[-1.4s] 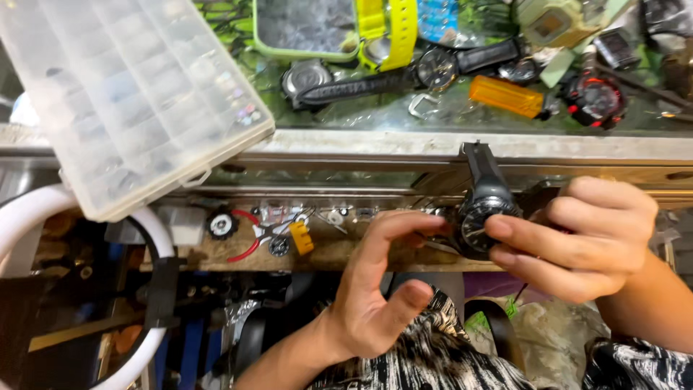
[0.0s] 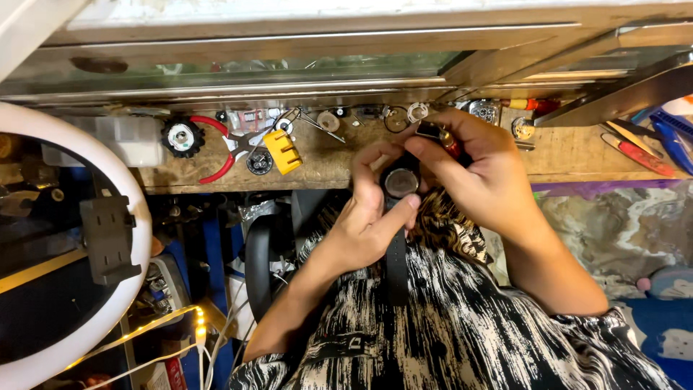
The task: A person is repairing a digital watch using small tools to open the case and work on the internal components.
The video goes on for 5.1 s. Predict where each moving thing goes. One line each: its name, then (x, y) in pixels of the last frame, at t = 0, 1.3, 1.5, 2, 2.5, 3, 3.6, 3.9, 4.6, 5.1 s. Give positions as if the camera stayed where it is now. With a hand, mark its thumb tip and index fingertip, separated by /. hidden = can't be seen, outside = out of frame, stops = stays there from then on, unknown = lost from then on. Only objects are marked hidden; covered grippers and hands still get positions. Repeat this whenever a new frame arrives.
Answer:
black wristwatch: (401, 184) (369, 170) (365, 166) (370, 169) (410, 184) (385, 167) (389, 169) (396, 167) (398, 171) (405, 169)
round metal watch case back: (401, 182) (369, 169) (364, 163) (370, 167) (410, 181) (385, 163) (388, 167) (397, 163) (397, 169) (407, 165)
left hand: (411, 197)/(396, 147) (388, 186)/(360, 139) (382, 181)/(354, 134) (389, 184)/(360, 139) (421, 202)/(409, 160) (396, 172)/(387, 145) (389, 172)/(380, 148) (395, 171)/(397, 142) (404, 177)/(405, 133) (402, 176)/(404, 124)
right hand: (414, 146)/(408, 136) (498, 157)/(517, 147) (566, 141)/(628, 120) (487, 169)/(522, 135) (425, 166)/(431, 159) (516, 154)/(618, 129) (421, 183)/(428, 147) (424, 177)/(443, 138) (417, 192)/(414, 165) (416, 184)/(418, 140)

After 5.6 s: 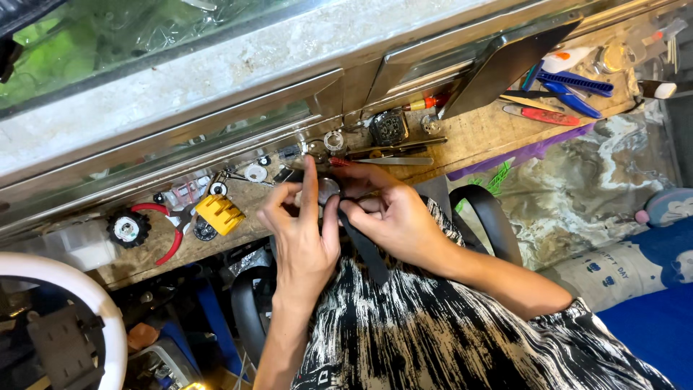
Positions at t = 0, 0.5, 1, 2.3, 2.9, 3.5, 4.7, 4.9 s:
black wristwatch: (327, 193) (329, 188) (330, 188) (322, 189) (322, 189) (323, 187) (331, 197) (341, 212)
red-handled case knife: (544, 115) (544, 115) (544, 115) (544, 115) (544, 115) (529, 118) (380, 193) (348, 190)
left hand: (338, 200)/(313, 162) (346, 208)/(311, 163) (351, 209)/(317, 165) (343, 212)/(315, 163) (347, 213)/(312, 166) (320, 191)/(304, 165) (340, 197)/(318, 163) (336, 203)/(323, 166)
right hand: (343, 202)/(339, 169) (353, 197)/(347, 166) (419, 153)/(489, 96) (390, 170)/(387, 157) (436, 153)/(423, 144) (534, 129)/(542, 118) (367, 208)/(371, 177) (337, 197)/(332, 177)

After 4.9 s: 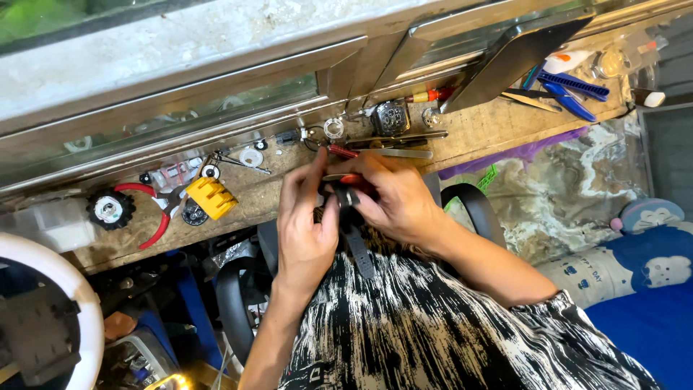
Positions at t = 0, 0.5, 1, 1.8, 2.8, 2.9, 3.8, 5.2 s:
black wristwatch: (341, 202) (336, 203) (331, 198) (324, 203) (325, 205) (312, 207) (316, 209) (317, 211)
red-handled case knife: (350, 179) (362, 164) (373, 151) (363, 188) hidden hidden (372, 200) (441, 239)
round metal watch case back: (331, 187) (335, 201) (331, 196) (324, 203) (325, 206) (310, 208) (315, 206) (316, 209)
left hand: (336, 192)/(325, 153) (353, 223)/(317, 186) (344, 204)/(327, 172) (336, 215)/(314, 181) (344, 220)/(332, 174) (343, 222)/(330, 180) (296, 208)/(324, 164) (292, 265)/(283, 152)
right hand: (339, 186)/(334, 165) (336, 174)/(359, 180) (379, 161)/(357, 137) (372, 194)/(362, 185) (378, 191)/(376, 186) (376, 204)/(370, 197) (377, 214)/(378, 218) (397, 274)/(423, 235)

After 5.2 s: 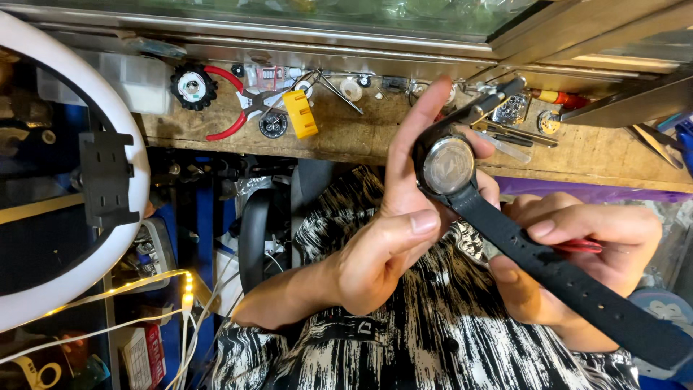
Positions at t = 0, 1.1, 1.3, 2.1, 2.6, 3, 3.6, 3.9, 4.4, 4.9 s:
black wristwatch: (448, 167) (467, 194) (510, 197) (564, 228) (575, 221) (582, 221) (603, 209) (606, 206) (590, 197) (582, 186)
red-handled case knife: (576, 246) (537, 280) (644, 225) hidden hidden outside outside outside outside outside
round metal watch case back: (448, 165) (468, 194) (510, 198) (564, 228) (575, 230) (579, 232) (588, 219) (592, 212) (600, 200) (592, 186)
left hand: (431, 210)/(441, 88) (446, 205)/(482, 86) (486, 206)/(542, 94) (532, 256)/(626, 114) (530, 255)/(631, 110) (527, 265)/(644, 125) (565, 269)/(657, 106) (589, 276)/(659, 117) (622, 299)/(650, 91) (650, 306)/(622, 63)
right hand: (499, 263)/(550, 235) (495, 279)/(502, 269) (595, 243)/(643, 210) (680, 185)/(622, 190) (686, 205)/(629, 202) outside/(642, 206) outside/(659, 177) outside/(649, 168) (691, 122)/(619, 146) (655, 102)/(606, 124)

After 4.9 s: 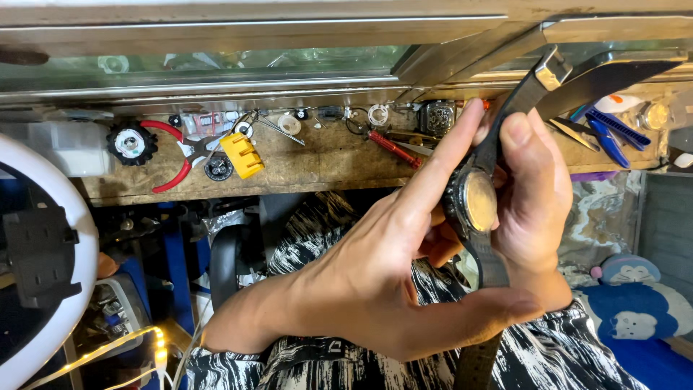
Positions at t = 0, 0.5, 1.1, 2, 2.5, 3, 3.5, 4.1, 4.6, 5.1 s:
black wristwatch: (473, 202) (454, 182) (376, 167) (385, 201) (378, 203) (375, 176) (376, 166) (365, 157) (343, 159) (337, 163)
red-handled case knife: (562, 161) (559, 166) (436, 210) hidden hidden (424, 157) (498, 169) (557, 179) (572, 166) (567, 140)
round metal watch case back: (481, 200) (459, 180) (377, 169) (387, 207) (381, 211) (377, 179) (379, 168) (520, 153) (537, 144) (537, 144)
left hand: (519, 311)/(476, 96) (361, 208)/(465, 99) (334, 162)/(375, 123) (371, 184)/(408, 171) (378, 178)/(389, 189) (365, 142)/(384, 150) (338, 135)/(369, 127) (358, 161)/(365, 137) (345, 163)/(348, 143) (355, 180)/(342, 128)
right hand: (520, 119)/(493, 139) (523, 158)/(523, 135) (408, 220)/(448, 189) (437, 197)/(430, 175) (422, 181)/(414, 176) (403, 168)/(403, 179) (391, 177)/(410, 170) (519, 160)/(543, 172) (544, 155)/(554, 161) (572, 148)/(575, 131)

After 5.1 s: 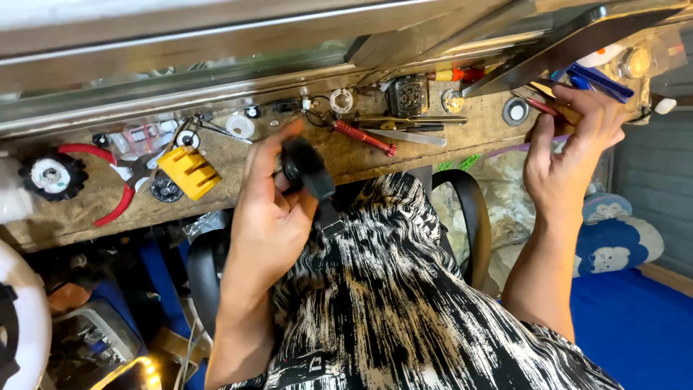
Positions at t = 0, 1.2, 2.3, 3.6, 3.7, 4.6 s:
black wristwatch: (300, 168) (300, 162) (289, 163) (323, 168) stops
red precision screwdriver: (363, 136) hidden (377, 154) (334, 163) (333, 163) hidden
red-handled case knife: (547, 109) (531, 124) (531, 124) (531, 124) (531, 124) hidden
left hand: (323, 183)/(300, 127) (311, 170)/(280, 112) (310, 169)/(271, 138) (342, 183)/(309, 137) stops
right hand: (552, 117)/(555, 98) (391, 162)/(403, 136) (416, 151)/(427, 133) (373, 149)/(380, 132) (371, 151)/(379, 131) (340, 155)/(395, 142)

